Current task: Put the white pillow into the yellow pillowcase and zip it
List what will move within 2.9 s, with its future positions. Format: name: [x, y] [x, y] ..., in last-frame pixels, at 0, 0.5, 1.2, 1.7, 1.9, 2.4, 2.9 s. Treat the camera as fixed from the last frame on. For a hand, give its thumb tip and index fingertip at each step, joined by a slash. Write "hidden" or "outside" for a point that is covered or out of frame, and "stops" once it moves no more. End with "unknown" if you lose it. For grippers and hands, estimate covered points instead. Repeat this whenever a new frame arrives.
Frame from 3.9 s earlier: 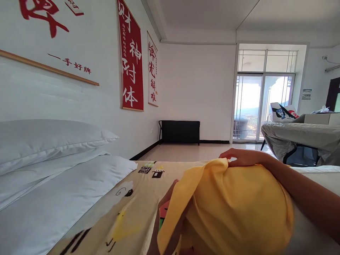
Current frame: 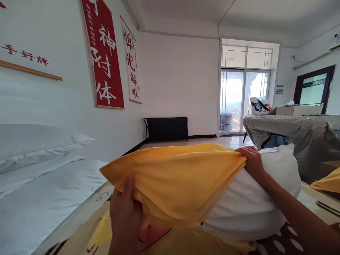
yellow pillowcase with rabbit print: [178, 188] [184, 194] [185, 197] [187, 202] [188, 201] [192, 203] [183, 209]
white pillow: [247, 202] [247, 205] [242, 206] [252, 211] [254, 212] [257, 213] [267, 189]
left hand: [136, 173]/[135, 173] [147, 187]/[146, 179] [154, 194]/[155, 193] [146, 203]/[155, 194] [147, 201]/[156, 194] [147, 208]/[156, 201] unknown
right hand: [241, 154]/[236, 154] [243, 162]/[235, 155] [206, 156]/[208, 161] [216, 160]/[224, 163] [217, 157]/[225, 161] [212, 152]/[206, 148] [142, 165]/[161, 171]

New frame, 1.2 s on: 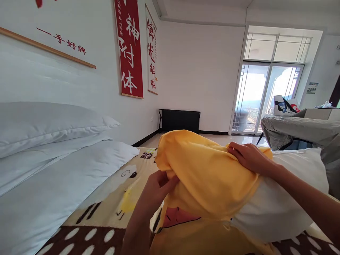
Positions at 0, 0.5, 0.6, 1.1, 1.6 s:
yellow pillowcase with rabbit print: [207, 184] [209, 188] [210, 188] [215, 190] [214, 193]
white pillow: [274, 202] [285, 209] [287, 210] [291, 212] [324, 188]
left hand: [182, 175]/[180, 175] [172, 183]/[178, 176] [173, 181]/[179, 176] [174, 186]/[180, 182] unknown
right hand: [228, 149]/[229, 155] [241, 153]/[248, 158] [242, 151]/[250, 156] [239, 145]/[232, 141] [175, 147]/[192, 155]

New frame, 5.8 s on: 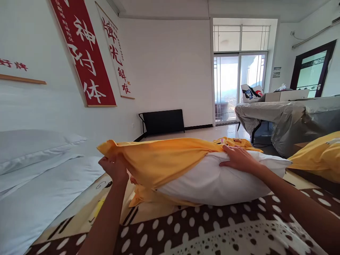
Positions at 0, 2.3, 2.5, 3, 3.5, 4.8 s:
yellow pillowcase with rabbit print: [167, 163] [176, 165] [176, 169] [176, 168] [174, 166] [180, 181]
white pillow: [218, 181] [186, 210] [181, 210] [180, 211] [180, 204] [185, 221]
left hand: [122, 153]/[111, 156] [130, 173]/[134, 172] [148, 191]/[150, 175] [150, 183]/[155, 176] [148, 188]/[148, 194] [152, 178]/[152, 181]
right hand: [220, 164]/[223, 154] [193, 173]/[194, 180] [189, 177]/[192, 183] [204, 180]/[201, 183] [210, 170]/[213, 174] [204, 173]/[209, 176]

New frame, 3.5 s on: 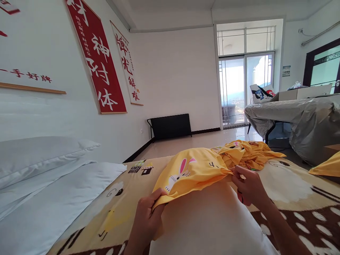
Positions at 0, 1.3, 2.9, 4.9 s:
yellow pillowcase with rabbit print: [192, 171] [197, 188] [198, 191] [196, 193]
white pillow: [205, 220] [208, 236] [209, 244] [212, 241]
left hand: [166, 198]/[166, 206] [166, 185]/[166, 188] [174, 189]/[172, 196] [182, 209]/[182, 222]
right hand: [234, 177]/[240, 182] [223, 179]/[230, 184] [221, 182]/[223, 189] unknown

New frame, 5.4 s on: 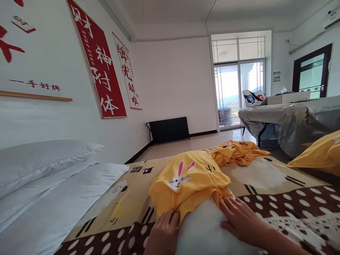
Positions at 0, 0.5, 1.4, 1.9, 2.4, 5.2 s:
yellow pillowcase with rabbit print: [189, 181] [187, 170] [189, 163] [190, 164] [188, 164] [187, 155]
white pillow: [205, 230] [201, 209] [201, 209] [201, 209] [201, 209] [204, 205]
left hand: [168, 228]/[176, 222] [137, 187]/[144, 189] [164, 159]/[166, 160] [161, 176]/[161, 181] [152, 185]/[153, 183] [191, 182]/[194, 193]
right hand: [229, 218]/[218, 201] [230, 163]/[229, 164] [209, 153]/[212, 156] [218, 160]/[216, 165] [224, 172]/[225, 173] [200, 190]/[205, 199]

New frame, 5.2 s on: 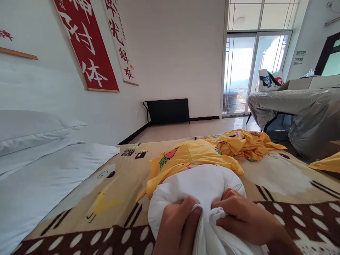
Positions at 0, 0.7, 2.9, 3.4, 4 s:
white pillow: [202, 198] [202, 203] hidden [211, 184] [212, 202]
left hand: [197, 210]/[202, 232] [201, 209]/[207, 218] unknown
right hand: [215, 225]/[219, 231] [211, 203]/[214, 216] unknown

